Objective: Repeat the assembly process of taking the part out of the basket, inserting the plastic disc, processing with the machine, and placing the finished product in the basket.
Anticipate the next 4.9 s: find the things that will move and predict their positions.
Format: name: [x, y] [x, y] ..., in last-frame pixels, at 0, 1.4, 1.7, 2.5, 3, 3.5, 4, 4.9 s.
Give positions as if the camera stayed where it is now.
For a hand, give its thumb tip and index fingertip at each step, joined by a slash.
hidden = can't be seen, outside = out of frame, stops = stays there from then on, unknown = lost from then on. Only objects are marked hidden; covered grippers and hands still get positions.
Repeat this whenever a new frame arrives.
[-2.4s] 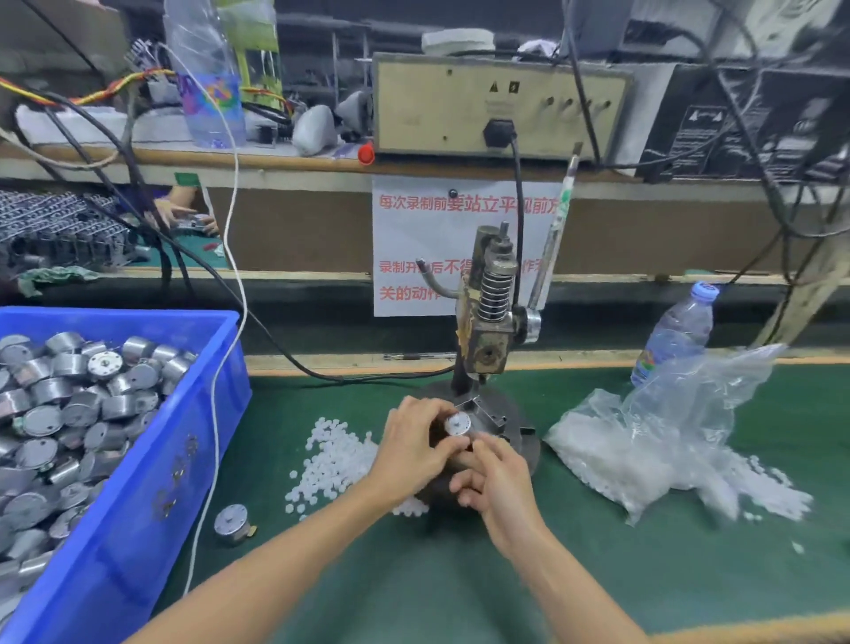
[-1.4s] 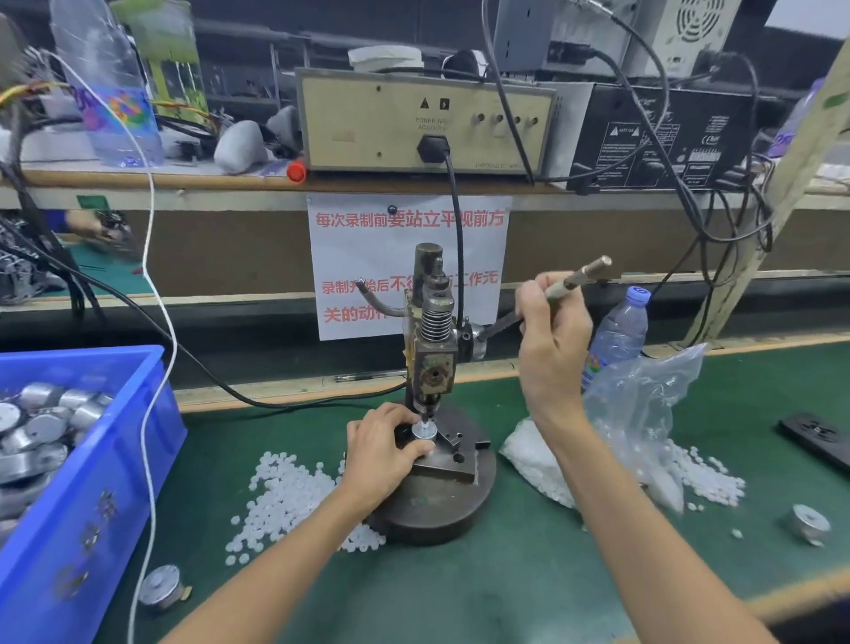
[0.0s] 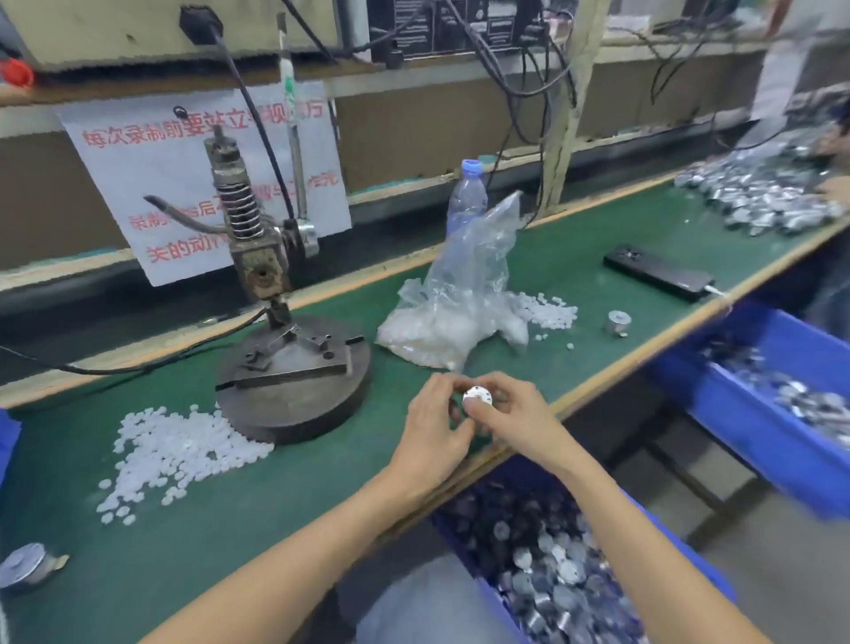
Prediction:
silver cylindrical motor: hidden hidden hidden hidden outside outside outside [227, 450]
left hand: [469, 414]/[476, 391] [601, 476]/[601, 465] [532, 391]/[536, 383] outside outside outside outside [203, 464]/[204, 462]
right hand: [463, 401]/[461, 392] [593, 463]/[588, 464] [522, 378]/[520, 382] outside outside outside outside [224, 454]/[215, 432]

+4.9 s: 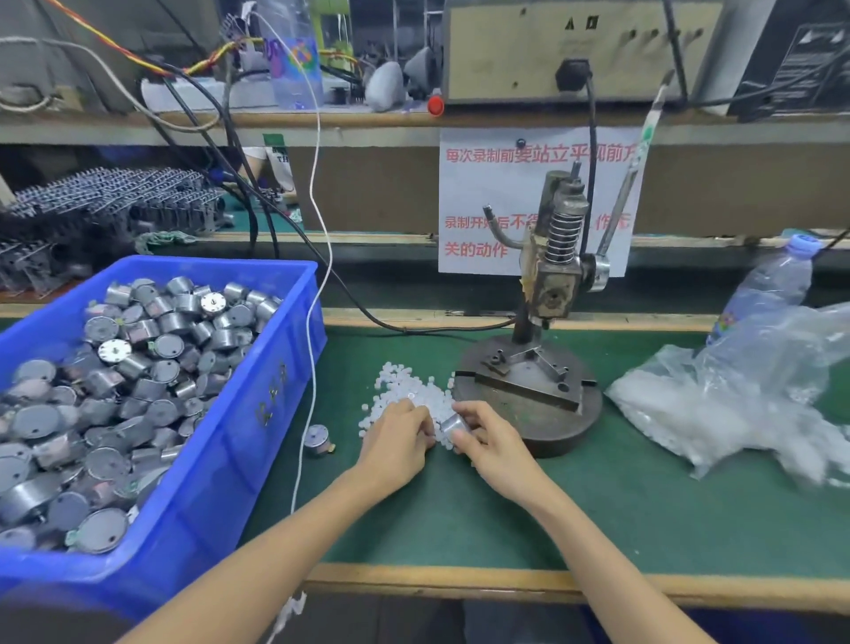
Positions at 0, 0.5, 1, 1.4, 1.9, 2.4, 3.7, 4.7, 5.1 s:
silver cylindrical motor: [453, 428] [460, 447] [457, 452] [453, 449] [446, 453] [503, 392] [532, 361] [536, 367] [630, 448]
metal press lever: [632, 173] [632, 173] [632, 173] [632, 173] [632, 173] [632, 173] [690, 218] [631, 179] [631, 179]
left hand: [430, 428]/[430, 427] [448, 460]/[445, 464] [440, 466]/[440, 457] [439, 465]/[442, 445] [438, 467]/[444, 447] [516, 403]/[507, 380] [545, 366]/[524, 344] [550, 375]/[531, 356] [613, 464]/[623, 436]
right hand: [452, 430]/[448, 408] [460, 449]/[456, 436] [456, 454]/[451, 443] [452, 459]/[446, 445] [449, 466]/[441, 452] [521, 385]/[502, 390] [694, 192]/[677, 211] [586, 354]/[581, 346] [603, 447]/[614, 437]

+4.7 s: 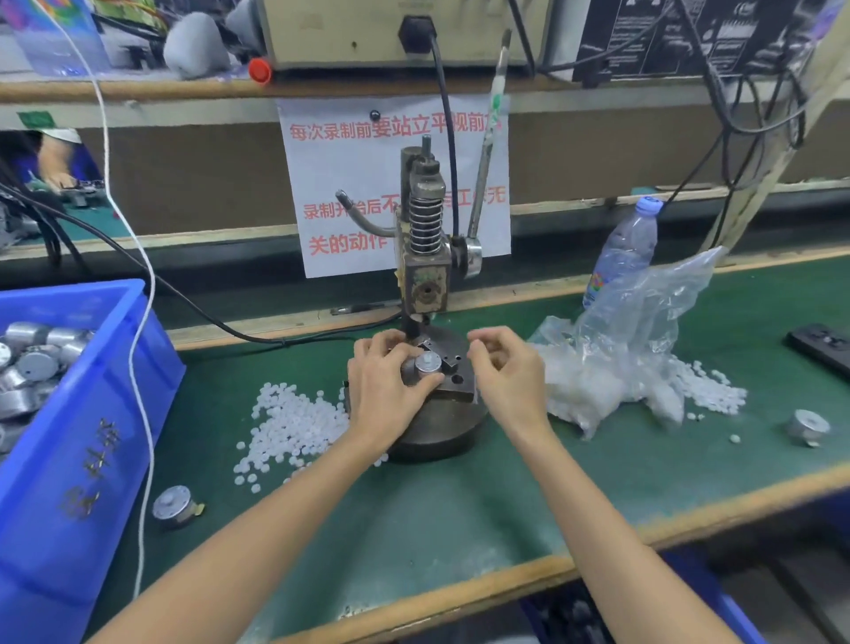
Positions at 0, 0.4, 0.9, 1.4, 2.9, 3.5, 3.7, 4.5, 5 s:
silver cylindrical motor: [428, 364] [524, 434] [731, 631] outside hidden hidden hidden hidden hidden
left hand: [442, 370]/[421, 352] [511, 454]/[517, 424] [703, 640]/[726, 615] outside [357, 326]/[370, 289] outside outside outside outside
right hand: [473, 344]/[466, 337] [501, 438]/[508, 427] [689, 613]/[690, 595] outside [371, 329]/[362, 313] outside outside [22, 405]/outside outside

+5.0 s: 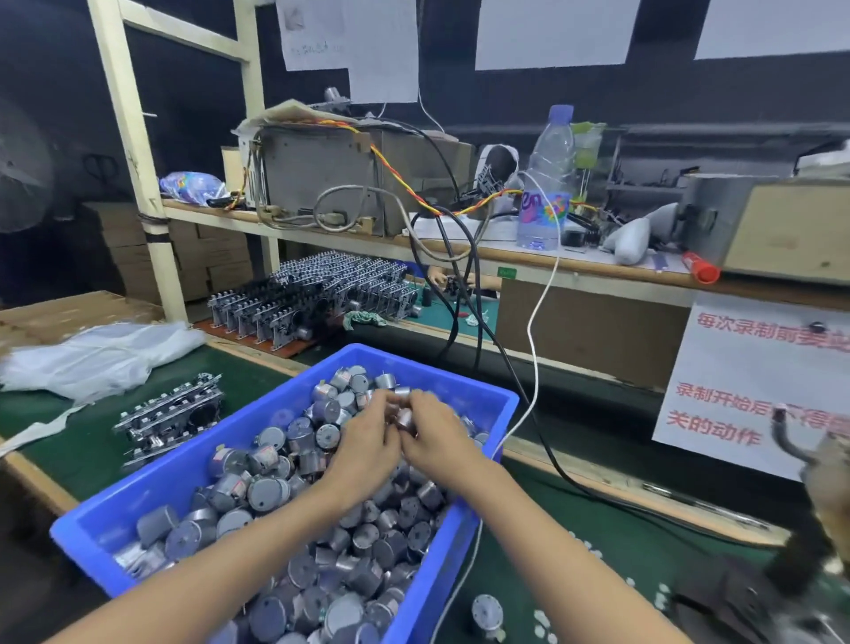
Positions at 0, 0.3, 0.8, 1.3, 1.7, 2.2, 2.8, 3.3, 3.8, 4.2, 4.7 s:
silver cylindrical motor: [402, 417] [515, 453] outside outside outside outside outside outside outside outside outside
left hand: [388, 422]/[404, 404] [497, 450]/[505, 444] [714, 622]/[715, 641] outside outside outside outside outside outside outside outside
right hand: [400, 425]/[397, 405] [504, 460]/[498, 442] outside outside outside outside outside outside outside outside outside

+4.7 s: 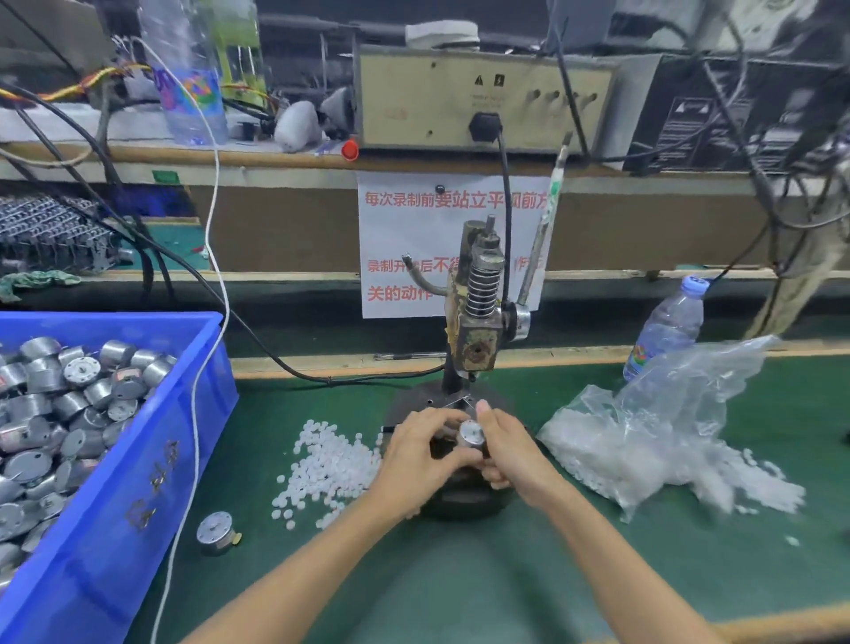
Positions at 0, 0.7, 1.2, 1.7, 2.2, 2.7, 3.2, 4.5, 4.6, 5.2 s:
silver cylindrical motor: [471, 434] [463, 410] [462, 410] [461, 410] [502, 445] [742, 613] outside hidden hidden hidden
metal press lever: [546, 223] [546, 223] [603, 285] [565, 225] [544, 220] stops
left hand: [482, 453]/[476, 421] [481, 413]/[458, 398] [480, 412]/[456, 399] [477, 411]/[455, 399] [512, 457]/[503, 437] [718, 626]/[738, 596] outside [616, 498]/[628, 465] [537, 447]/[552, 418] [69, 385]/[86, 356]
right hand: [476, 397]/[463, 430] [563, 215]/[570, 198] [609, 256]/[598, 277] [573, 192]/[560, 191] [502, 443]/[501, 432] [703, 598]/[727, 588] outside [651, 436]/[639, 463] [576, 391]/[567, 424] [74, 366]/[89, 373]

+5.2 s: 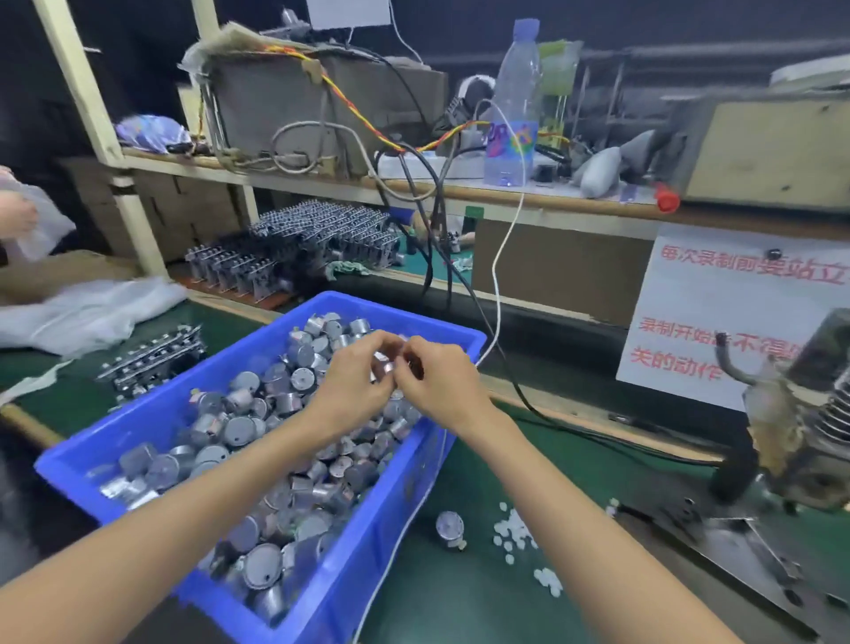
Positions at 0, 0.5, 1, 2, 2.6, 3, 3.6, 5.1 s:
silver cylindrical motor: hidden hidden hidden [586, 580] [603, 599] [583, 604] [581, 605] [600, 595]
left hand: [389, 370]/[403, 350] [322, 419]/[330, 404] [352, 390]/[353, 388] [555, 573]/[553, 569] [575, 607]/[573, 608] [552, 580]/[563, 579] [555, 572]/[574, 584] [559, 631]/[568, 600]
right hand: [398, 357]/[403, 365] [349, 403]/[353, 402] [355, 402]/[350, 378] [579, 594]/[577, 565] [595, 609]/[602, 574] [575, 608]/[575, 591] [578, 607]/[570, 585] [597, 600]/[592, 584]

